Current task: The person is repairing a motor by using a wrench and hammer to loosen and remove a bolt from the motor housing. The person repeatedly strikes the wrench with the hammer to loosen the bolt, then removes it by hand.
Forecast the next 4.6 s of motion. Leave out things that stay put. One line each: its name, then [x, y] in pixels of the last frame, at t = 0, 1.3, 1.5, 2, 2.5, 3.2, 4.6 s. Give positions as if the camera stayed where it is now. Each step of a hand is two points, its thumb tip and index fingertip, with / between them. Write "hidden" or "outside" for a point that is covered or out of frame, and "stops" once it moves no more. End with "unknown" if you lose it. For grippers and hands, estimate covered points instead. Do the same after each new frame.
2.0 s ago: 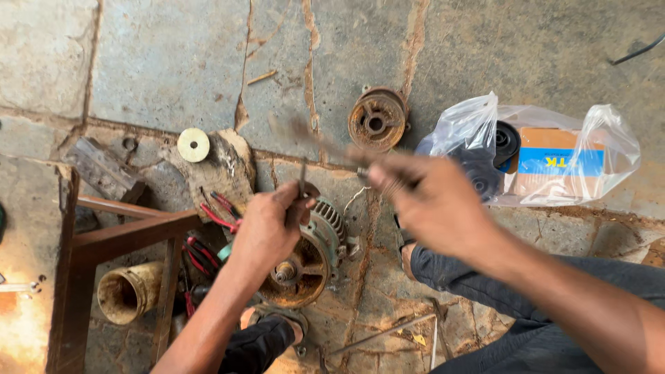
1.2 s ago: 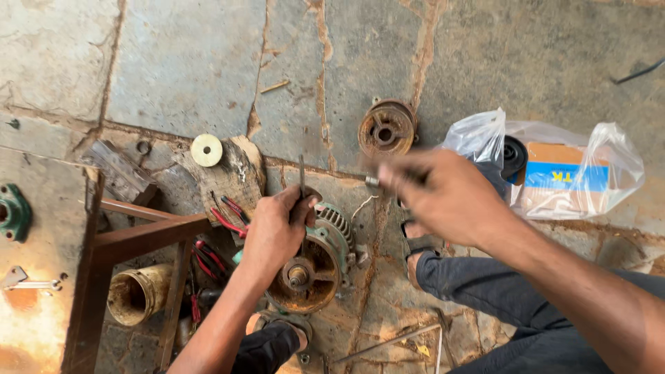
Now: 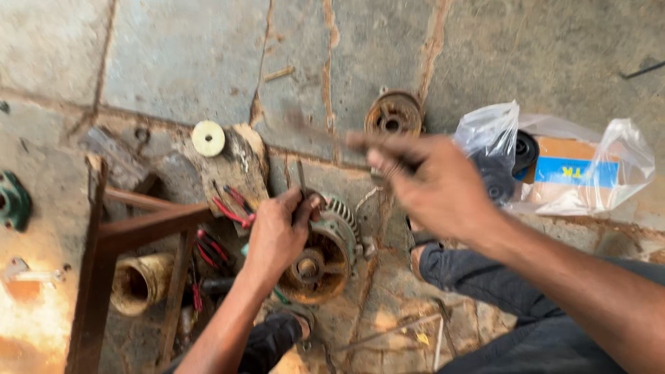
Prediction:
large open-end wrench: [348, 142] [399, 153] [440, 269] [435, 373] [430, 366] [427, 350] [420, 337]
thin metal chisel rod: [302, 189] [237, 331] outside [359, 331] [361, 332] [353, 317] [355, 304]
left hand: [315, 200]/[314, 206] [255, 302]/[265, 289] [317, 373]/[334, 360] [364, 347]/[371, 327] [367, 344]/[373, 327] [354, 329]/[368, 315] [355, 317]/[368, 300]
right hand: [381, 169]/[362, 156] [413, 191]/[418, 227] [457, 242]/[449, 272] [416, 360]/[445, 360] [415, 344]/[446, 346] [417, 336]/[446, 344] [428, 331]/[442, 332]

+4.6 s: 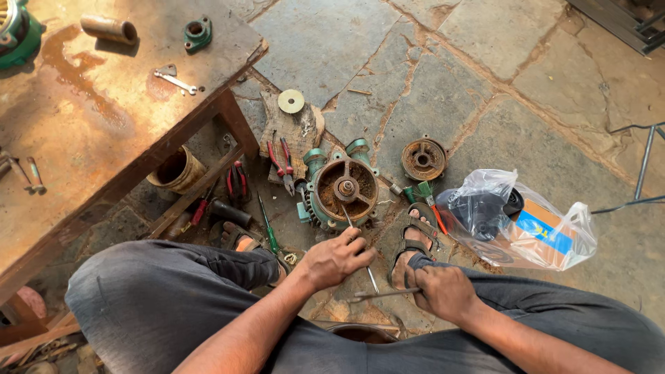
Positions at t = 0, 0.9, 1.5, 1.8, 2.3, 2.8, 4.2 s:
large open-end wrench: [400, 292] [422, 314] [449, 316] [447, 310] [444, 300] hidden hidden
thin metal chisel rod: [361, 249] [371, 251] [381, 249] [383, 247] [380, 250] [373, 250] [365, 256]
left hand: [356, 259]/[372, 250] [371, 265]/[388, 253] [381, 258]/[398, 239] [377, 257]/[396, 240] [377, 263]/[398, 245] [368, 261]/[388, 245] [363, 268]/[382, 255]
right hand: [409, 288]/[420, 292] [412, 277]/[430, 289] [425, 268]/[441, 286] [420, 269]/[434, 287] [426, 273]/[442, 285] [418, 277]/[435, 294] [413, 288]/[424, 295]

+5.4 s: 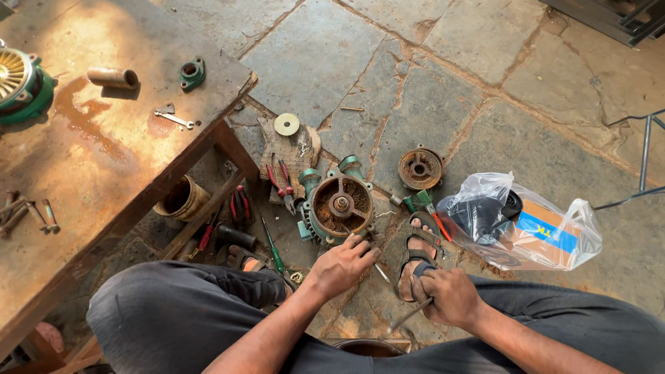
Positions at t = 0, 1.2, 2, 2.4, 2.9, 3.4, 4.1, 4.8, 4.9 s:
large open-end wrench: [421, 308] [432, 330] [411, 299] [421, 332] [427, 329] [428, 331] [427, 202] [423, 180] [418, 177]
thin metal chisel rod: [365, 252] [363, 255] [357, 261] [357, 259] [357, 255] [354, 254] [282, 212] [316, 203] [322, 202]
left hand: [361, 268]/[375, 250] [361, 274]/[377, 255] [355, 274]/[370, 263] [354, 269]/[368, 264] [354, 263]/[364, 261] [348, 264]/[359, 261] [302, 209]/[299, 202] [332, 210]/[332, 195] [336, 211]/[337, 194]
right hand: [419, 286]/[429, 295] [415, 293]/[433, 300] [412, 290]/[421, 290] [410, 297]/[423, 300] [411, 284]/[425, 292] [411, 288]/[425, 295] [428, 221]/[425, 241] [435, 194]/[430, 189] [432, 191]/[427, 181]

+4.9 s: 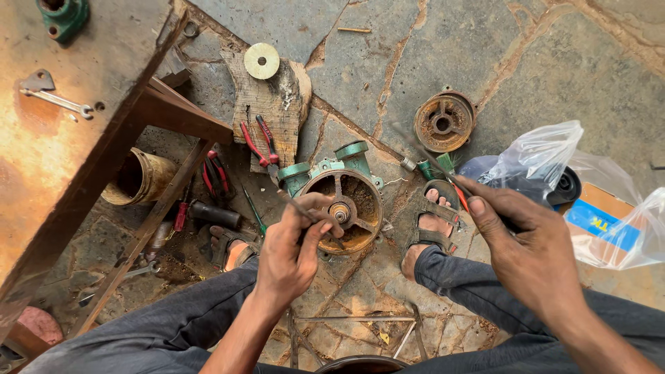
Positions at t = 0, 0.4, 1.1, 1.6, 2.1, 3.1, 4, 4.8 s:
large open-end wrench: [449, 177] [381, 155] [356, 183] [357, 190] [356, 196] [365, 197] [330, 166] [358, 165]
thin metal chisel rod: [303, 212] [318, 213] [320, 215] [323, 214] [325, 214] [322, 215] [320, 210] [319, 200]
left hand: [324, 222]/[325, 199] [335, 224]/[340, 200] [336, 226]/[345, 202] [337, 229]/[347, 210] [334, 232]/[350, 209] [329, 236]/[351, 214] [337, 220]/[349, 205] [327, 219]/[334, 196]
right hand: [470, 204]/[461, 183] [431, 194]/[406, 159] [404, 215]/[370, 179] [408, 222]/[376, 191] [409, 227]/[382, 195] [418, 225]/[393, 193] [380, 187]/[355, 163] [404, 191]/[382, 167]

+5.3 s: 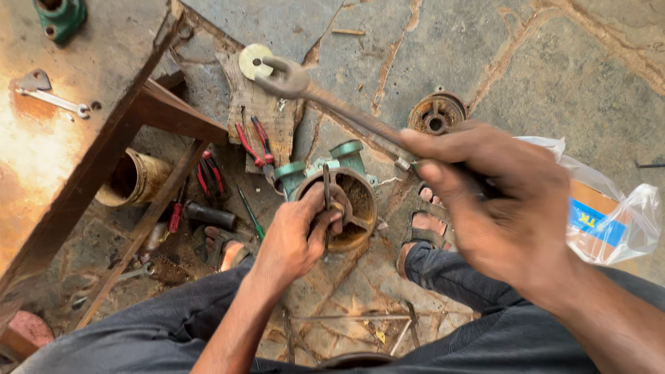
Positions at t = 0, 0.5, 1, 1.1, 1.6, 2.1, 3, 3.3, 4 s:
large open-end wrench: [374, 127] [389, 135] [382, 149] [382, 153] [389, 183] [396, 152] [403, 154] [409, 133] [399, 166]
thin metal chisel rod: [326, 193] [324, 194] [328, 197] [330, 195] [343, 202] [320, 192] [338, 189] [338, 185] [324, 202]
left hand: [333, 215]/[338, 202] [330, 214]/[339, 203] [332, 215]/[345, 197] [335, 214]/[346, 199] [340, 218]/[350, 202] [327, 213]/[341, 204] [343, 208]/[348, 198] [343, 211]/[346, 206] [337, 217]/[332, 219]
right hand: [411, 174]/[394, 159] [431, 169]/[420, 150] [424, 182]/[412, 157] [423, 185]/[411, 164] [430, 199]/[413, 185] [441, 186]/[429, 162] [428, 170]/[417, 158] [436, 186]/[417, 172] [429, 193]/[415, 177]

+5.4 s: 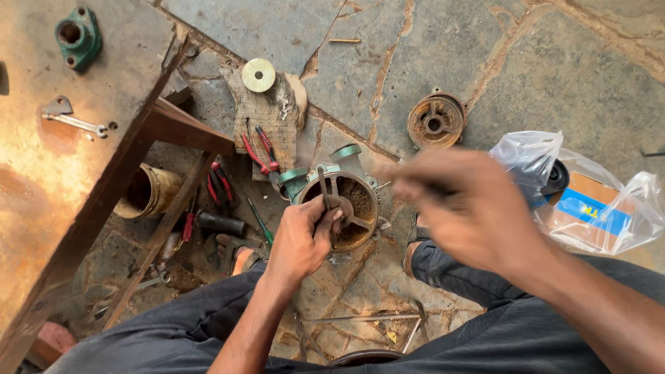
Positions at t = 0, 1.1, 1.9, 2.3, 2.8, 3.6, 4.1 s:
large open-end wrench: [379, 173] [373, 180] [383, 150] [386, 163] [408, 156] [386, 171] [408, 152]
thin metal chisel rod: [325, 195] [335, 207] [297, 199] [322, 197] [328, 197] [324, 194] [330, 196]
left hand: [337, 217]/[335, 219] [343, 220]/[344, 222] [314, 213]/[323, 207] [327, 216]/[343, 205] [333, 218]/[343, 209] [332, 212]/[342, 208] [338, 212]/[345, 208]
right hand: [398, 194]/[378, 178] [418, 197]/[402, 184] [424, 183]/[413, 165] [424, 192]/[414, 175] [431, 200]/[426, 187] [421, 197]/[409, 181] [438, 197]/[432, 183]

